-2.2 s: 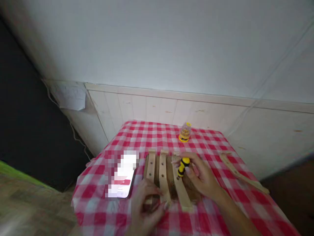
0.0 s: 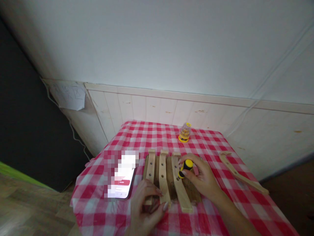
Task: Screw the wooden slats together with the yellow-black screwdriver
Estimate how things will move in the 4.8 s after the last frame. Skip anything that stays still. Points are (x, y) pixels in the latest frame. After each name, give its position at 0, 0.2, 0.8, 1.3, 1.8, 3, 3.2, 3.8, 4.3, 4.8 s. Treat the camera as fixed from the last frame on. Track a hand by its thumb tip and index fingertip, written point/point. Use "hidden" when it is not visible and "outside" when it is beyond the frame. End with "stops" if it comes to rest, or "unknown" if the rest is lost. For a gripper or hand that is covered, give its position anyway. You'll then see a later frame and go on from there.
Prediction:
right hand: (180, 167)/(178, 163) (180, 165)/(181, 166) (181, 162)/(182, 156) (186, 163)/(175, 150) (192, 160)/(180, 157) (203, 158)/(183, 159) (190, 161)/(184, 160) (190, 160)/(184, 160) (199, 156)/(182, 152) (193, 156)/(181, 163)

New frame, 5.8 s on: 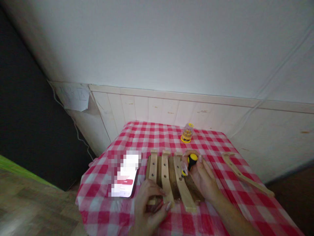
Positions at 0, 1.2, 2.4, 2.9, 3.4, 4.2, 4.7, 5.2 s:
right hand: (197, 154)/(184, 158) (198, 154)/(185, 162) (191, 161)/(191, 161) (195, 157)/(183, 164) (200, 162)/(187, 161) (198, 157)/(182, 161) (187, 164)/(187, 161) (191, 159)/(182, 160)

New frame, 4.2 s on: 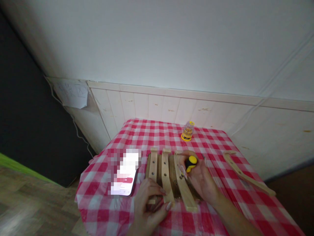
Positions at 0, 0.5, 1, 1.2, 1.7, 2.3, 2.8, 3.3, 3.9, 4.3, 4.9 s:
right hand: (199, 157)/(183, 160) (189, 164)/(188, 160) (193, 158)/(183, 159) (193, 159)/(184, 160) (191, 163)/(183, 161) (192, 158)/(179, 157) (194, 154)/(180, 155) (192, 159)/(183, 159) (191, 162)/(187, 154) (191, 160)/(180, 145) (194, 156)/(182, 152)

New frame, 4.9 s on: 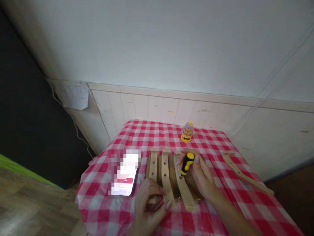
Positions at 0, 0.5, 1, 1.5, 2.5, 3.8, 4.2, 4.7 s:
right hand: (193, 156)/(181, 153) (187, 163)/(185, 159) (187, 164)/(188, 161) (188, 161)/(184, 155) (190, 161)/(184, 157) (190, 161)/(180, 157) (188, 165)/(184, 161) (186, 162)/(185, 157)

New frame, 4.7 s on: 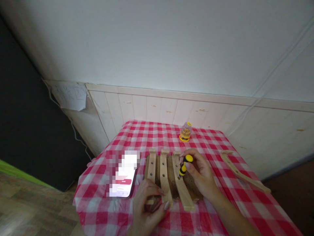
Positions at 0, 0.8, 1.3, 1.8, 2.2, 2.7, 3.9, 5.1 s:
right hand: (184, 162)/(183, 157) (188, 158)/(184, 157) (192, 156)/(181, 162) (190, 162)/(181, 164) (190, 160)/(179, 162) (189, 166)/(175, 160) (190, 161)/(184, 160) (195, 153)/(187, 149)

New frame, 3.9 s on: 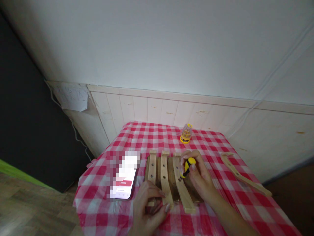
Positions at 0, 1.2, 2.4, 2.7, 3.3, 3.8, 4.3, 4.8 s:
right hand: (190, 163)/(185, 161) (196, 154)/(187, 150) (186, 167)/(185, 160) (192, 162)/(183, 154) (185, 164)/(194, 147) (185, 165)/(183, 156) (185, 166)/(181, 155) (187, 163)/(187, 161)

